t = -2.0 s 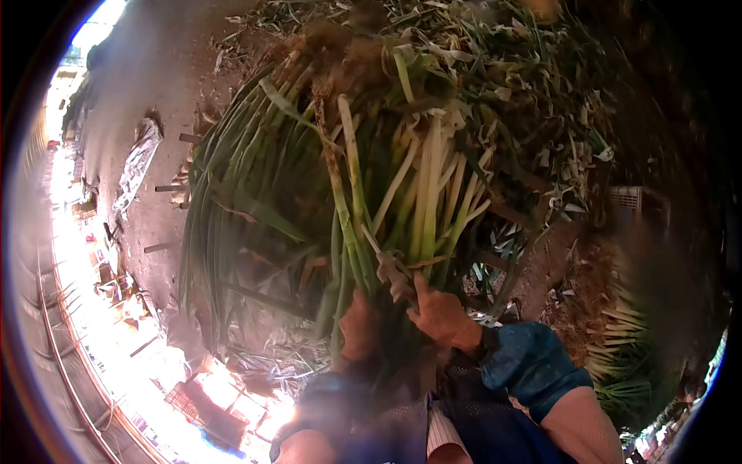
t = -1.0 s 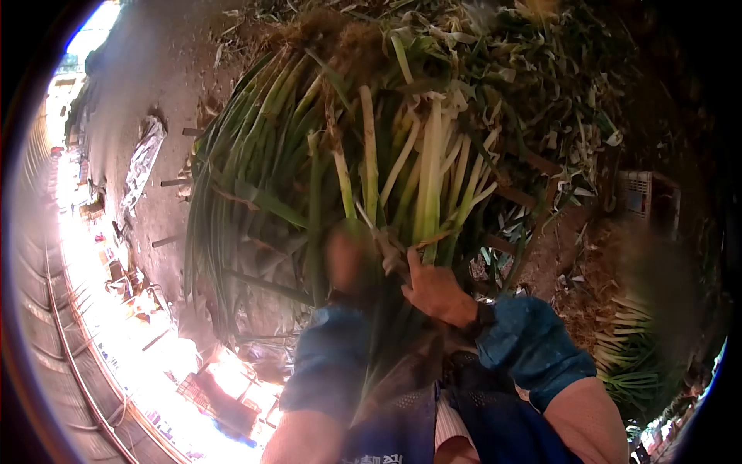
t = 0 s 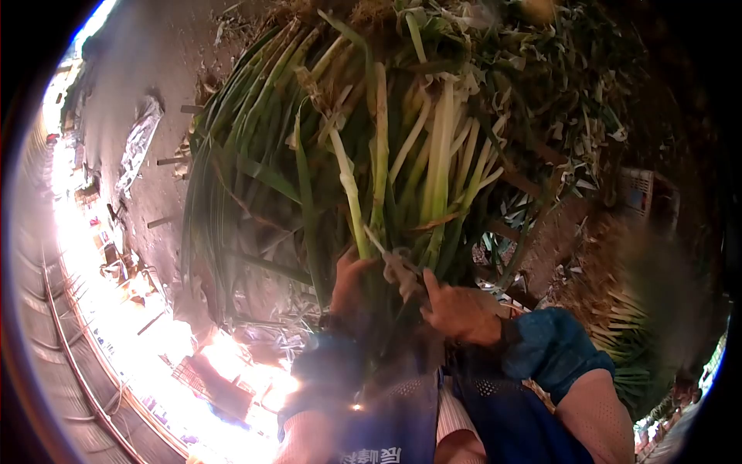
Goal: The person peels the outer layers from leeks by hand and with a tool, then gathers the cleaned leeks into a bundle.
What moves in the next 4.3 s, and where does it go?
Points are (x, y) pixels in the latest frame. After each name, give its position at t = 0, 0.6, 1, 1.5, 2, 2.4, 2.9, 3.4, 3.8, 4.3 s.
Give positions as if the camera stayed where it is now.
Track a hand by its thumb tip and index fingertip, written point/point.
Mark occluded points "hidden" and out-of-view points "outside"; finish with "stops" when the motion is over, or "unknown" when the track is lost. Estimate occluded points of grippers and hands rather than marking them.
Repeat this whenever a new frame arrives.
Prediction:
air gun peeling tool: (400, 271) (372, 190) (388, 208) (451, 207) (421, 231) (408, 261) (412, 200) (408, 174) (427, 161) (444, 162)
leek: (364, 253) (376, 258) (393, 260) (438, 219) (438, 219) (438, 219) (438, 219) hidden hidden hidden
leek: (377, 215) (377, 215) (377, 215) (392, 201) (385, 203) (373, 198) (382, 229) (381, 241) (401, 256) (412, 257)
left hand: (376, 261)/(379, 239) (379, 275)/(378, 247) (392, 281)/(390, 249) (407, 224)/(395, 202) (378, 223)/(377, 214) (368, 215)/(374, 206) (378, 243)/(385, 215) (377, 258)/(377, 231) (397, 272)/(399, 240) (405, 273)/(408, 246)
right hand: (425, 311)/(432, 271) (392, 222)/(397, 189) (411, 241)/(417, 205) (461, 243)/(473, 209) (432, 269)/(448, 233) (427, 302)/(439, 261) (422, 238)/(438, 201) (422, 216)/(431, 189) (431, 200)/(447, 171) (449, 199)/(464, 171)

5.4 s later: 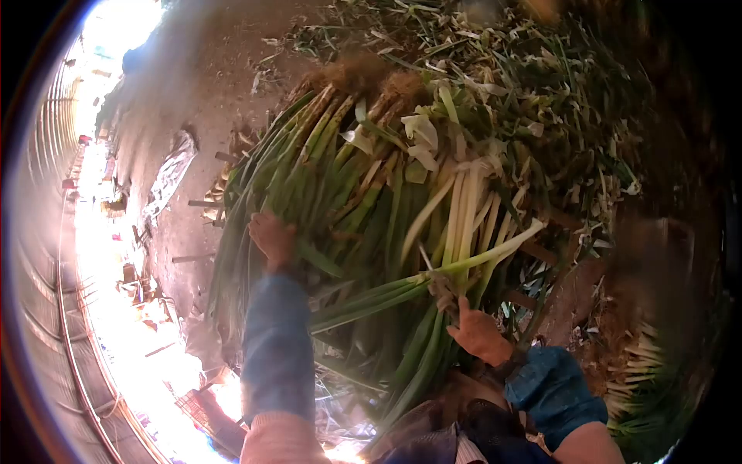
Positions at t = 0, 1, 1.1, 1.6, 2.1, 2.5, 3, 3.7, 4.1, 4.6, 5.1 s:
air gun peeling tool: (442, 290) (414, 236) (408, 243) (418, 260) (441, 285) (447, 303) (431, 307) (429, 273) (431, 265) (422, 272) (416, 262)
leek: hidden hidden (343, 213) (359, 241) (403, 274) (412, 277) (395, 258) (399, 255) (392, 290) (393, 321) (397, 318)
left hand: (292, 225)/(268, 213) (350, 234)/(348, 224) (352, 230)/(350, 218) (365, 251)/(361, 244) (419, 290)/(406, 283) (421, 237)/(427, 236) (388, 263)/(386, 258) (392, 257)/(386, 253) (391, 300)/(386, 294) (396, 332)/(387, 315) (398, 331)/(381, 311)
right hand: (451, 328)/(465, 296) (422, 273)/(439, 241) (414, 286)/(431, 252) (420, 300)/(437, 269) (446, 326)/(463, 295) (451, 338)/(467, 307) (443, 344)/(454, 314) (433, 315)/(448, 288) (437, 307)/(452, 280) (427, 310)/(443, 280) (421, 298)/(438, 272)

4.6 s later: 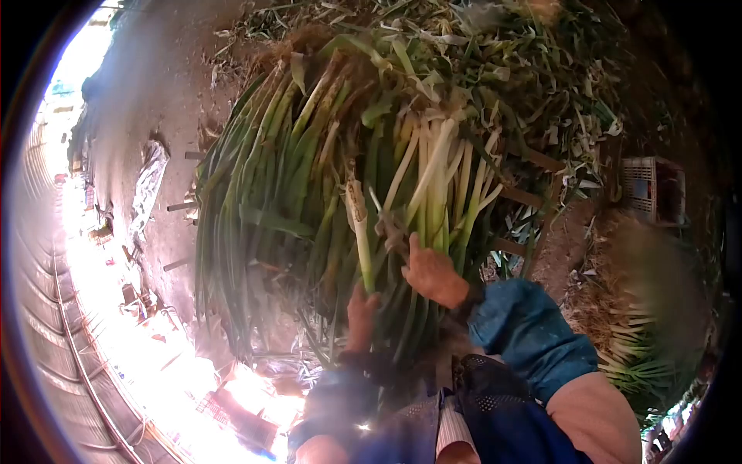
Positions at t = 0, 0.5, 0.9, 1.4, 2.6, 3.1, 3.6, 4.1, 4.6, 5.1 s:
air gun peeling tool: (392, 231) (386, 221) (390, 206) (432, 223) (417, 216) (398, 231) (389, 271) (383, 223) (441, 225) (451, 235)
leek: (369, 285) (370, 281) (378, 285) (419, 259) (406, 242) (406, 242) (406, 242) (406, 242) hidden hidden
thin leek: hidden hidden hidden hidden (359, 190) (352, 186) (360, 236) (381, 278) (420, 248) (388, 233)
left hand: (377, 296)/(367, 280) (379, 295)/(359, 277) (384, 300)/(366, 279) (424, 279)/(410, 257) (356, 198)/(352, 198) (359, 196)/(349, 196) (367, 246)/(358, 249) (388, 289)/(377, 287) (421, 266)/(415, 261) (253, 223)/(229, 215)
right hand: (404, 268)/(416, 235) (396, 258)/(410, 228) (403, 238)/(412, 216) (441, 267)/(454, 233) (427, 252)/(441, 229) (412, 271)/(425, 241) (406, 308)/(415, 274) (397, 260)/(410, 229) (450, 260)/(466, 229) (455, 275)/(473, 244)

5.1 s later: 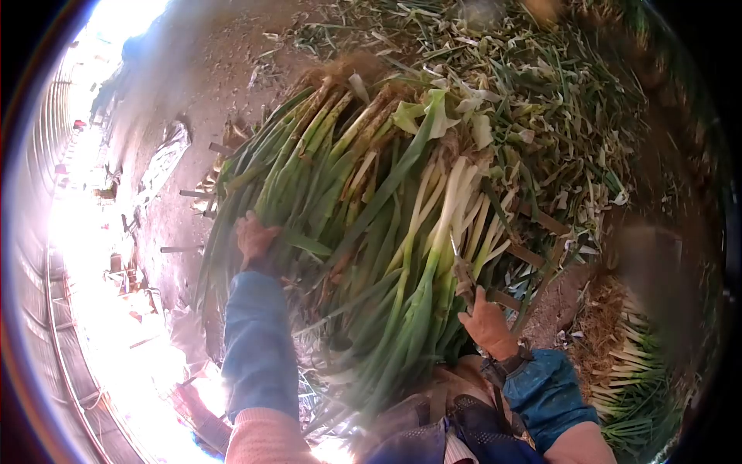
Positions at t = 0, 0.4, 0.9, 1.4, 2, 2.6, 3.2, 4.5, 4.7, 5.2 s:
air gun peeling tool: (464, 278) (405, 291) (447, 297) (437, 273) (423, 253) (421, 229) (457, 259) (414, 297) (432, 303) (421, 297)
leek: (257, 215) (348, 277) (407, 270) (407, 270) (393, 297) (397, 305) (428, 275) stops
leek: hidden hidden hidden hidden hidden hidden (301, 166) (371, 262) (353, 259) (371, 228)
left hand: (275, 229)/(252, 215) (354, 295)/(343, 285) (406, 283)/(396, 268) (402, 279)/(393, 270) (391, 307)/(389, 293) (399, 318)/(392, 306) (352, 230)/(335, 209) (358, 294)/(359, 289) (332, 209)/(340, 209) (380, 233)/(370, 233)
right hand: (461, 315)/(481, 290) (415, 333)/(431, 298) (452, 331)/(469, 304) (437, 312)/(454, 285) (431, 286)/(443, 259) (431, 258)/(441, 238) (461, 295)/(478, 268) (428, 335)/(439, 301) (444, 341)/(458, 307) (434, 334)/(447, 303)

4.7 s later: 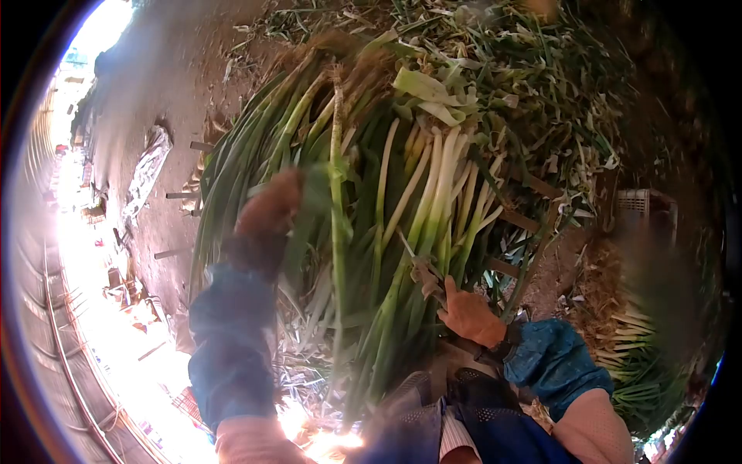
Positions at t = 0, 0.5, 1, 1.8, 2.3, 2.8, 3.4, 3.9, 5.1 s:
air gun peeling tool: (425, 276) (413, 271) (426, 265) (410, 205) (456, 204) (446, 233) (415, 260) (445, 259) (416, 187)
leek: (339, 238) (356, 205) (397, 253) (398, 276) (434, 240) (420, 243) hidden hidden hidden
thick leek: hidden hidden hidden hidden hidden (267, 196) (401, 219) (421, 214) (429, 263)
leek: hidden hidden hidden hidden hidden hidden (381, 216) (388, 200) (388, 200)
left hand: (311, 189)/(320, 188) (366, 210)/(356, 210) (404, 260)/(396, 259) (403, 287)/(392, 275) (436, 259)/(429, 246) (279, 220)/(268, 212) (409, 308)/(406, 303) (403, 236)/(390, 226) (405, 286)/(394, 273)
right hand: (441, 314)/(452, 278) (430, 308)/(441, 275) (441, 298)/(452, 272) (429, 237)/(432, 219) (467, 244)/(482, 215) (451, 272)/(467, 244) (434, 294)/(442, 259) (455, 294)/(471, 262) (432, 218)/(436, 197)

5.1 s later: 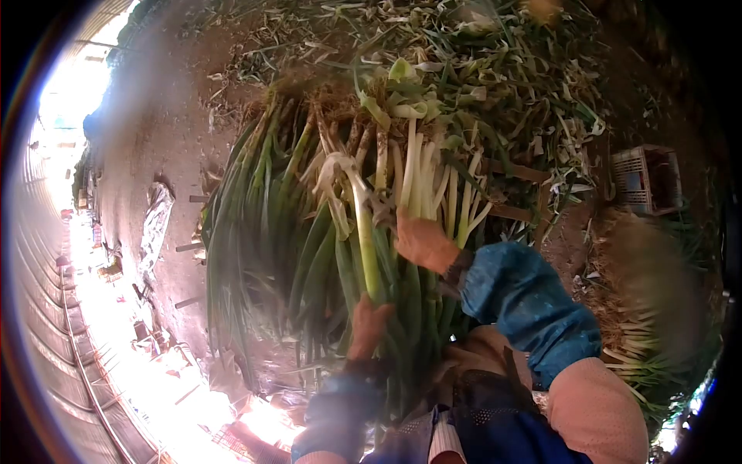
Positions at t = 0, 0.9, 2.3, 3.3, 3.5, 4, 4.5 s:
air gun peeling tool: (381, 211) (430, 245) (359, 248) (367, 274) (345, 246) (341, 245) (362, 235)
thick leek: (374, 290) (398, 268) stops
leek: (344, 238) (358, 212) (366, 300) (362, 307) (361, 310) (366, 319) (356, 318)
left hand: (388, 305)/(377, 295) (371, 216)/(365, 215) (379, 310)/(361, 300) (379, 314)/(358, 304) (378, 321)/(359, 308) (381, 332)/(360, 311) (371, 333)/(351, 305)
right hand: (402, 237)/(404, 216) (440, 284)/(454, 250) (381, 273)/(386, 251) (394, 303)/(396, 276) (371, 276)/(374, 251) (362, 271)/(364, 246) (378, 269)/(386, 239)

